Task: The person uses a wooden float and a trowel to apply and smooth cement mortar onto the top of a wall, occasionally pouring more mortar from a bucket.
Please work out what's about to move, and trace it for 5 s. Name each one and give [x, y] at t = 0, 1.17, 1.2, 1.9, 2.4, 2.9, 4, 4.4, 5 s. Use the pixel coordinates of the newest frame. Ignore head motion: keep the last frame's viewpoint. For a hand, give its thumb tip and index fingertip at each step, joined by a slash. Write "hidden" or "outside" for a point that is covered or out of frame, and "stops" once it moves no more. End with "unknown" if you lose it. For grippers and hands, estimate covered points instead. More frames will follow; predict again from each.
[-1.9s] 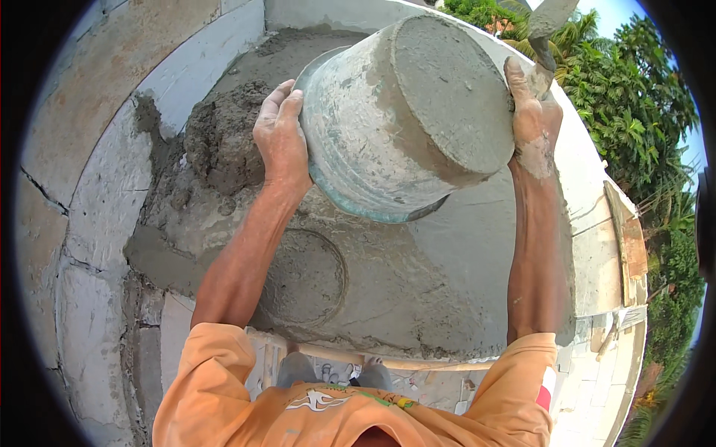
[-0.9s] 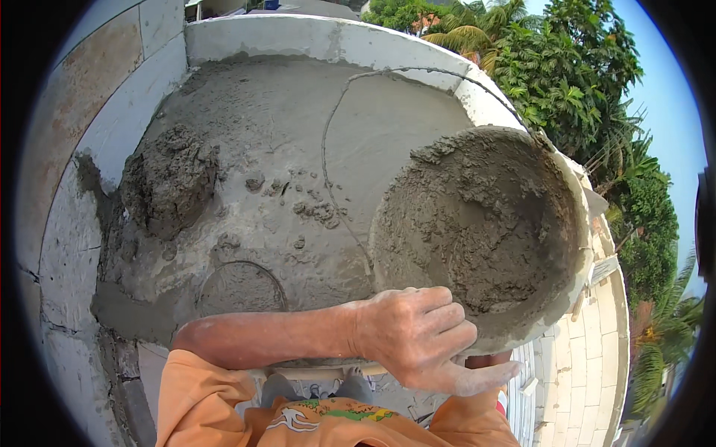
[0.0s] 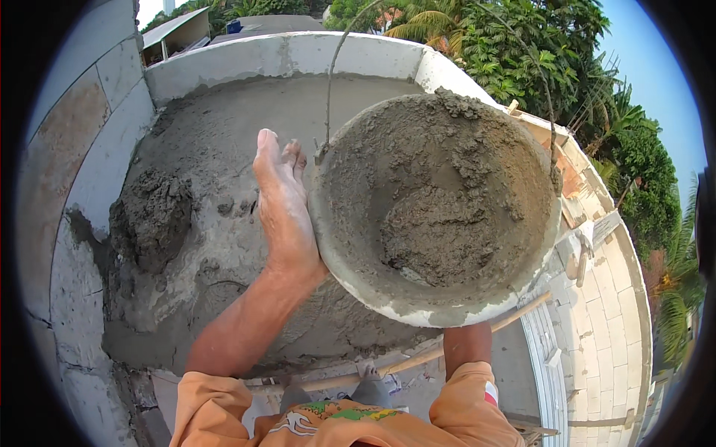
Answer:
mortar bucket with wire handle: [434, 208] [438, 207] [436, 206] [119, 222] [86, 406] outside outside outside [155, 446]
pointed trowel with wooden handle: hidden [517, 106] [515, 102] [379, 169] [175, 169] [224, 201] [236, 172] [269, 190] [249, 211]
left hand: [260, 148]/[264, 131] [336, 238]/[332, 213] [335, 242]/[332, 215] [78, 307]/[75, 284] unknown
right hand: [471, 236]/[469, 238] [497, 217]/[501, 217] [496, 216]/[501, 215] [393, 189]/[405, 172] [218, 155]/[216, 147] [253, 178]/[253, 176] [272, 159]/[272, 156] [305, 177]/[302, 171] [287, 193]/[282, 189]

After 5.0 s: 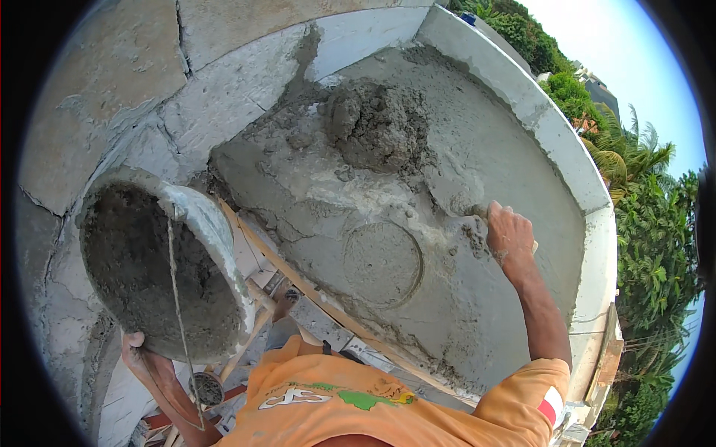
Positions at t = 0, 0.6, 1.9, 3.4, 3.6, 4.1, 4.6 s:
mortar bucket with wire handle: [168, 264] [170, 279] [169, 292] [179, 285] [180, 281] [174, 282] [183, 272]
pointed trowel with wooden handle: [462, 203] [429, 164] [466, 195] [401, 175] [416, 199] [430, 240] [488, 231]
left hand: [138, 335]/[132, 304] [146, 348]/[139, 318] [155, 355]/[150, 330] [156, 344]/[150, 318] [155, 341]/[150, 316] [154, 342]/[147, 317] [155, 330]/[151, 305]
right hand: [496, 223]/[498, 218] [471, 186]/[469, 178] [499, 208]/[500, 208] [449, 200]/[453, 192] [458, 220]/[460, 219] [472, 258]/[476, 252] [501, 255]/[516, 253]

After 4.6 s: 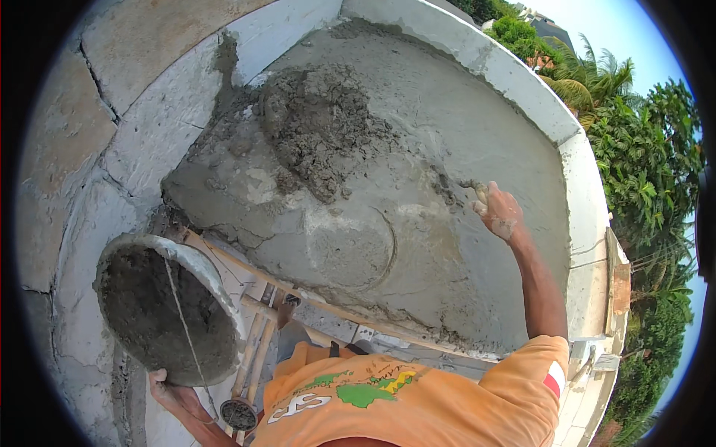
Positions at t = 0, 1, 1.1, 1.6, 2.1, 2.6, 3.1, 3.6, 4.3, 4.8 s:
pointed trowel with wooden handle: [456, 184] [378, 205] [357, 206] [277, 193] [307, 138] [297, 141] [290, 119] [256, 159] [245, 156] [248, 162]
left hand: [161, 373]/[152, 349] [164, 371]/[153, 346] [167, 374]/[156, 349] [165, 370]/[154, 345] [170, 378]/[158, 355] [172, 384]/[160, 362] [174, 379]/[161, 356] [168, 373]/[159, 349] unknown
right hand: [477, 205]/[491, 199] [375, 228]/[396, 232] [362, 243]/[384, 243] [306, 230]/[328, 214] [330, 178]/[356, 162] [337, 159]/[347, 140] [327, 122]/[325, 112] [307, 157]/[302, 145] [292, 150]/[290, 145] [293, 158]/[293, 153]

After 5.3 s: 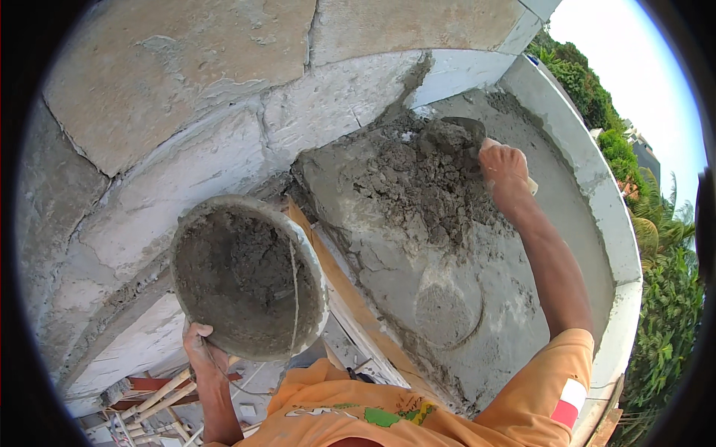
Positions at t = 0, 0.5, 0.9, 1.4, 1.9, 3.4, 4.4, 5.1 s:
mortar bucket with wire handle: [249, 277] [251, 278] [252, 278] [248, 282] [244, 287] [235, 291] [226, 297] [240, 284]
pointed trowel with wooden handle: [469, 134] [442, 145] [413, 141] [384, 167] [403, 148] [434, 142] [424, 130] [538, 152]
right hand: [493, 161]/[493, 157] [471, 168]/[473, 167] [448, 164]/[449, 160] [419, 181]/[419, 179] [436, 180]/[443, 180] [461, 161]/[461, 158] [453, 144]/[448, 137] [551, 192]/[564, 184]

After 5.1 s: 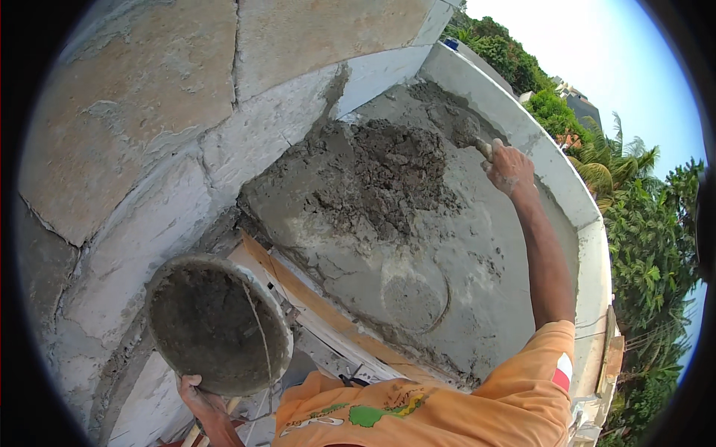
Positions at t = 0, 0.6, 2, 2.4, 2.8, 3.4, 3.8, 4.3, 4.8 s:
mortar bucket with wire handle: [219, 324] [213, 312] [194, 303] [197, 293] [212, 288] [220, 291] [212, 292] [205, 289] [205, 286]
pointed trowel with wooden handle: [467, 133] [485, 149] [498, 216] [546, 250] [490, 261] [398, 182] [496, 209] [504, 250] [513, 288]
left hand: [197, 378]/[189, 354] [186, 367]/[180, 342] [165, 341]/[160, 325] [170, 337]/[165, 321] [180, 341]/[173, 316] [182, 341]/[177, 317] [174, 343]/[171, 320] [169, 337]/[168, 320] [168, 336]/[168, 320]
right hand: [487, 166]/[498, 155] [499, 184]/[507, 177] [513, 259]/[525, 257] [552, 296]/[557, 293] [502, 286]/[516, 278] [415, 218]/[429, 220] [509, 249]/[522, 245] [514, 276]/[528, 273] [518, 316]/[530, 317]

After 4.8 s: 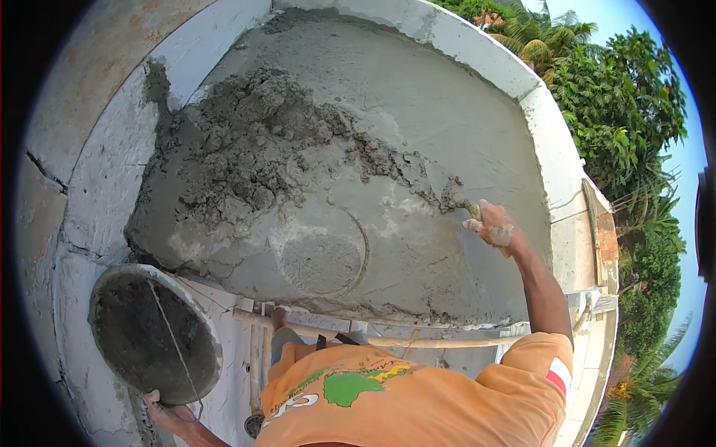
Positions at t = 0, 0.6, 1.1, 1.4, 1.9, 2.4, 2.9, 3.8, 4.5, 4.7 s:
mortar bucket with wire handle: [154, 333] [155, 328] [157, 332] [158, 334] [160, 332] [158, 333] [160, 330] [154, 332] [143, 331] [135, 331]
pointed trowel with wooden handle: [447, 192] [464, 171] [404, 142] [370, 126] [401, 132] [374, 109] [379, 119] [434, 145] [451, 158] [461, 178]
left hand: [153, 395]/[148, 380] [152, 392]/[149, 383] [158, 394]/[149, 379] [159, 396]/[147, 378] [160, 396]/[148, 376] [164, 397]/[151, 385] [154, 392]/[149, 378] [151, 387]/[145, 377] [134, 388]/[133, 373] [143, 406]/[126, 392]
right hand: [465, 223]/[481, 219] [474, 200]/[490, 195] [430, 158]/[435, 150] [402, 151]/[410, 139] [421, 143]/[436, 145] [400, 126]/[403, 125] [403, 137]/[415, 140] [451, 163]/[459, 164] [469, 192]/[473, 191] [477, 202]/[488, 199]

